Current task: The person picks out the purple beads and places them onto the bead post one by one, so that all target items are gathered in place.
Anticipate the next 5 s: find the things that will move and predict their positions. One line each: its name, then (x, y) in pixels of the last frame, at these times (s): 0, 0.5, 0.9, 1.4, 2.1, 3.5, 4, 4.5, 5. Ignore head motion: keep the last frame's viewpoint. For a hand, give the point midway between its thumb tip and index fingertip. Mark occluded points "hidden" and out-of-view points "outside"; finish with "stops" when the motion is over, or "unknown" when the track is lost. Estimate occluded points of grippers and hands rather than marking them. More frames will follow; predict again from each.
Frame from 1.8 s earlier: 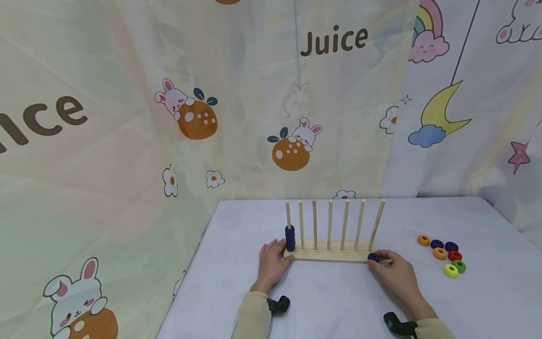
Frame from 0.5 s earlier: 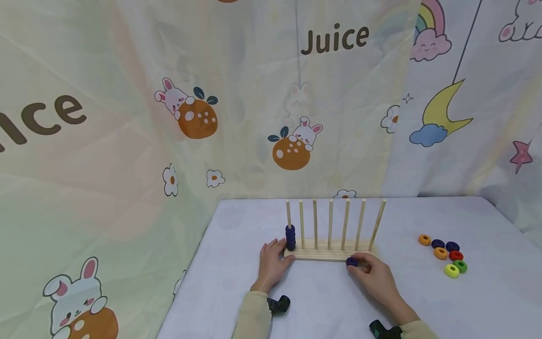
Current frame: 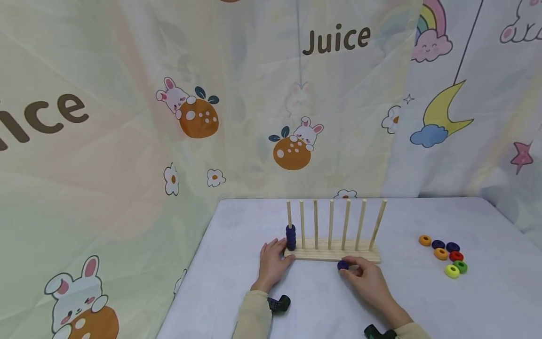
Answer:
purple bead: (343, 266) (336, 267) (327, 268) (318, 260) (309, 240) (301, 209) (293, 201) (291, 195) (289, 195)
right hand: (344, 267) (337, 269) (329, 272) (319, 264) (310, 242) (302, 212) (294, 203) (291, 196) (289, 196)

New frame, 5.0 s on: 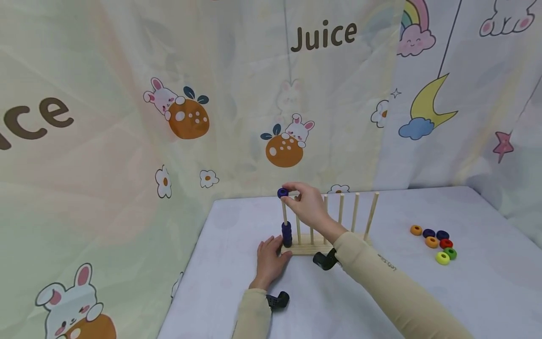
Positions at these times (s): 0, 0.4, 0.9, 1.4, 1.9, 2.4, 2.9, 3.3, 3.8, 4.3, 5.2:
purple bead: (283, 193) (283, 198) (285, 221) stops
right hand: (283, 193) (283, 198) (285, 200) (293, 200) (304, 215) (315, 231) (328, 240) (345, 238) (367, 236) (389, 235) (415, 227)

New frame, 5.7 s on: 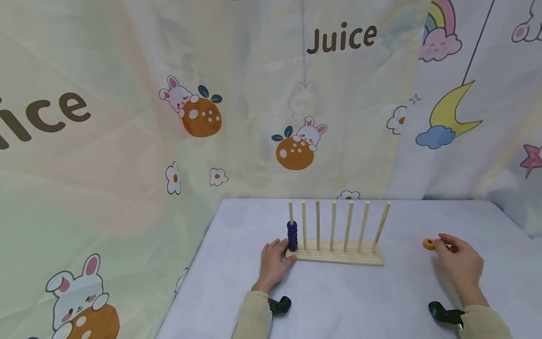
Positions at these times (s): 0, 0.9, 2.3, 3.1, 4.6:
purple bead: hidden (444, 247) (437, 247) (426, 244) (378, 257)
right hand: (445, 240) (451, 247) (446, 251) (430, 246) (382, 259)

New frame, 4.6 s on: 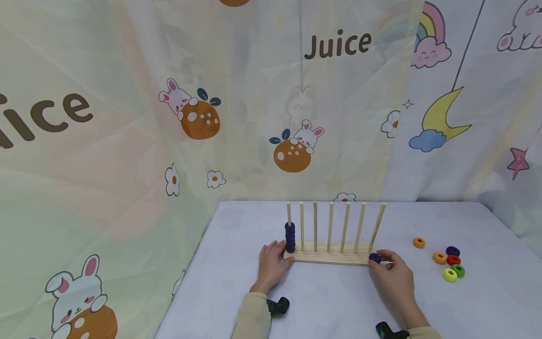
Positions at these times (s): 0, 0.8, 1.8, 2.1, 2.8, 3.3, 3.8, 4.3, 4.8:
purple bead: (374, 257) (354, 262) (337, 263) (329, 261) (318, 260) (312, 253) (307, 239) (305, 229) (298, 218)
right hand: (378, 259) (357, 263) (338, 265) (330, 265) (318, 263) (313, 255) (308, 242) (306, 230) (300, 219)

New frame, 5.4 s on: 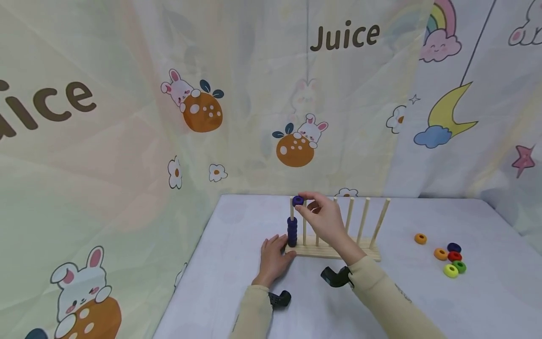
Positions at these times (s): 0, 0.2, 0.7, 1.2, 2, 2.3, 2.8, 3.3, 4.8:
purple bead: (298, 201) (297, 195) (292, 194) (291, 194) (291, 200) (292, 216) stops
right hand: (300, 201) (298, 196) (294, 194) (293, 194) (292, 200) (293, 200) (299, 200) (304, 205) (332, 237)

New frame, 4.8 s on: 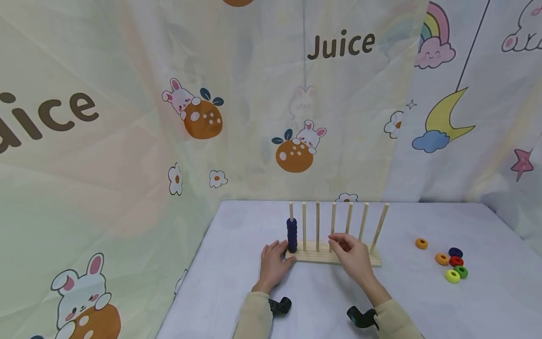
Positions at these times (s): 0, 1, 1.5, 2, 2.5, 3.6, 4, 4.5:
right hand: (331, 242) (362, 249) (381, 249) (394, 248) (405, 250) (438, 251) (451, 252) (469, 253)

